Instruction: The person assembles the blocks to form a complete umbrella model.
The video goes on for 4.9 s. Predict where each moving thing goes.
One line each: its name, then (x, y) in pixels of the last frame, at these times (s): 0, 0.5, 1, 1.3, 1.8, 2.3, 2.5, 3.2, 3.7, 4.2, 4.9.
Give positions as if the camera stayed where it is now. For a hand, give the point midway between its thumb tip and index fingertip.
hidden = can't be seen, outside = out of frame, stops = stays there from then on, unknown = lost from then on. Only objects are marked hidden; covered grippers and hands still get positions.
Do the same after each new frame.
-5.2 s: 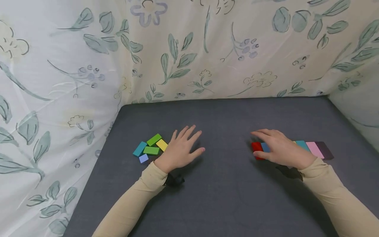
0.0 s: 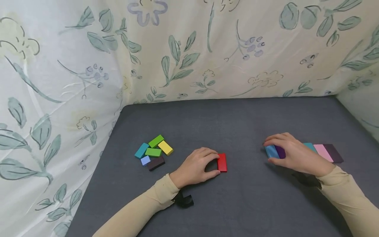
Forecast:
light blue rectangular block: (272, 152) (272, 153) (272, 154) (272, 153) (265, 150) (241, 144) (232, 143) (223, 146) stops
right hand: (268, 155) (272, 157) (273, 157) (273, 157) (266, 153) (242, 146) (233, 145) (224, 146) (222, 147) stops

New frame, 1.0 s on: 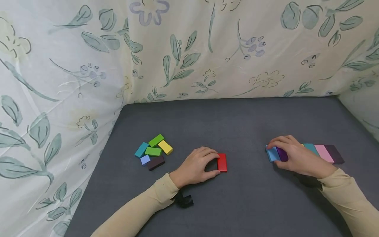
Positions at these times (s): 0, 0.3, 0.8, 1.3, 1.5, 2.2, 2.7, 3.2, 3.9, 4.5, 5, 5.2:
light blue rectangular block: (272, 154) (272, 153) (265, 151) (241, 144) (232, 143) (223, 146) (220, 146) stops
right hand: (274, 157) (273, 157) (266, 153) (242, 146) (233, 145) (224, 146) (223, 147) (222, 147) (222, 148) (222, 150) (223, 146) (235, 136)

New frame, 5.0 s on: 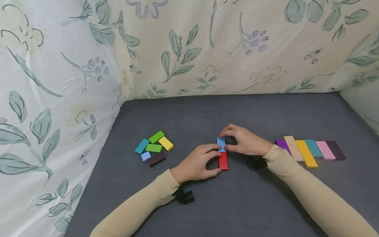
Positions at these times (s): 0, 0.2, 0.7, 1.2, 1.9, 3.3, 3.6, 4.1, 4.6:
purple block: (283, 146) (283, 146) (283, 146) (283, 148) (277, 145) (222, 131) (222, 135) stops
right hand: (225, 143) (236, 133) (267, 143) (282, 151) (277, 148) (222, 132) (222, 135) (222, 136) unknown

